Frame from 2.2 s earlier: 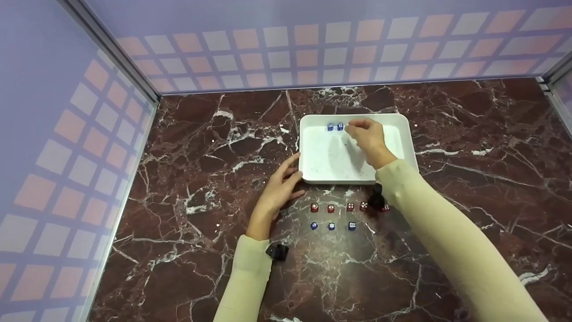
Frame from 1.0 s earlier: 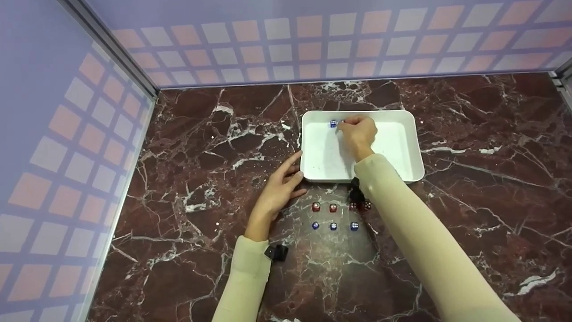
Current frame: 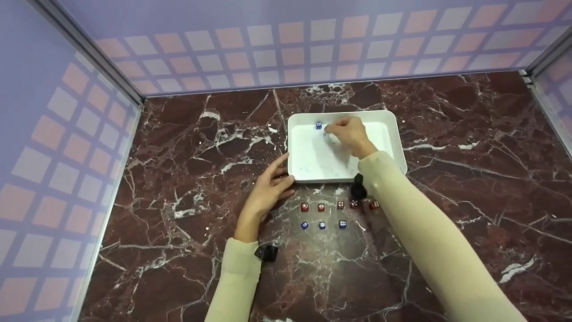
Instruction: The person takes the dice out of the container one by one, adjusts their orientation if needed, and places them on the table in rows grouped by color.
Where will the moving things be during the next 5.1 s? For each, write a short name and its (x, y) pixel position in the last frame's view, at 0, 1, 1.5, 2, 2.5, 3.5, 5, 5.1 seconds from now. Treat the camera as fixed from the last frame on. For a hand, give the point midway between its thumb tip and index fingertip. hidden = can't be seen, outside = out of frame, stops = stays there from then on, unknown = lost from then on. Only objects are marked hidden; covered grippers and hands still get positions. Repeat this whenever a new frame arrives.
blue die with white pips: hidden (349, 165) (361, 191) (357, 208) (356, 218) stops
right hand: (325, 127) (346, 162) (357, 190) (355, 207) (353, 216) (354, 219) (324, 140) (320, 138)

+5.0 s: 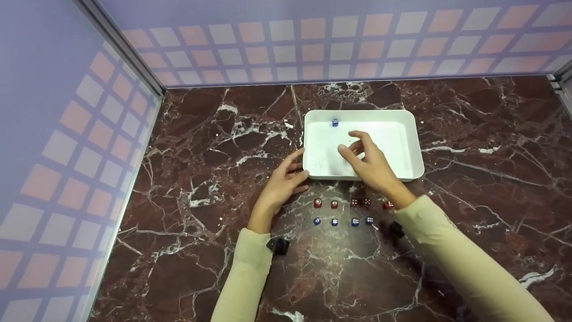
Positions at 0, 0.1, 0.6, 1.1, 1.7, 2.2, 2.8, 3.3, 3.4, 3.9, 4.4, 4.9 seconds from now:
right hand: (341, 137) (337, 134) (330, 121) (333, 117) (330, 125) (332, 126) (332, 126) (332, 127) (332, 127) (332, 125) (335, 124) (336, 124)

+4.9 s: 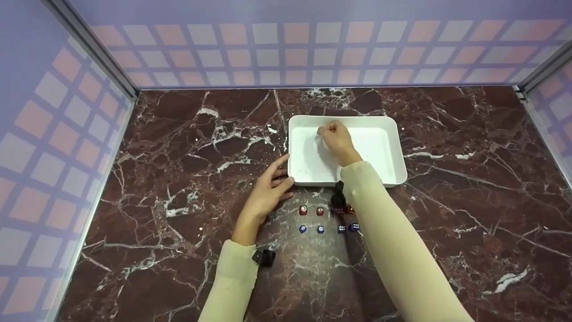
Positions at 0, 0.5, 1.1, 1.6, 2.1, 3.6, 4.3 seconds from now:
blue die with white pips: (322, 129) (323, 130) (359, 152) (381, 183) (384, 210) (375, 225) (375, 225)
right hand: (320, 129) (321, 130) (356, 152) (377, 180) (379, 209) (369, 223) (372, 224)

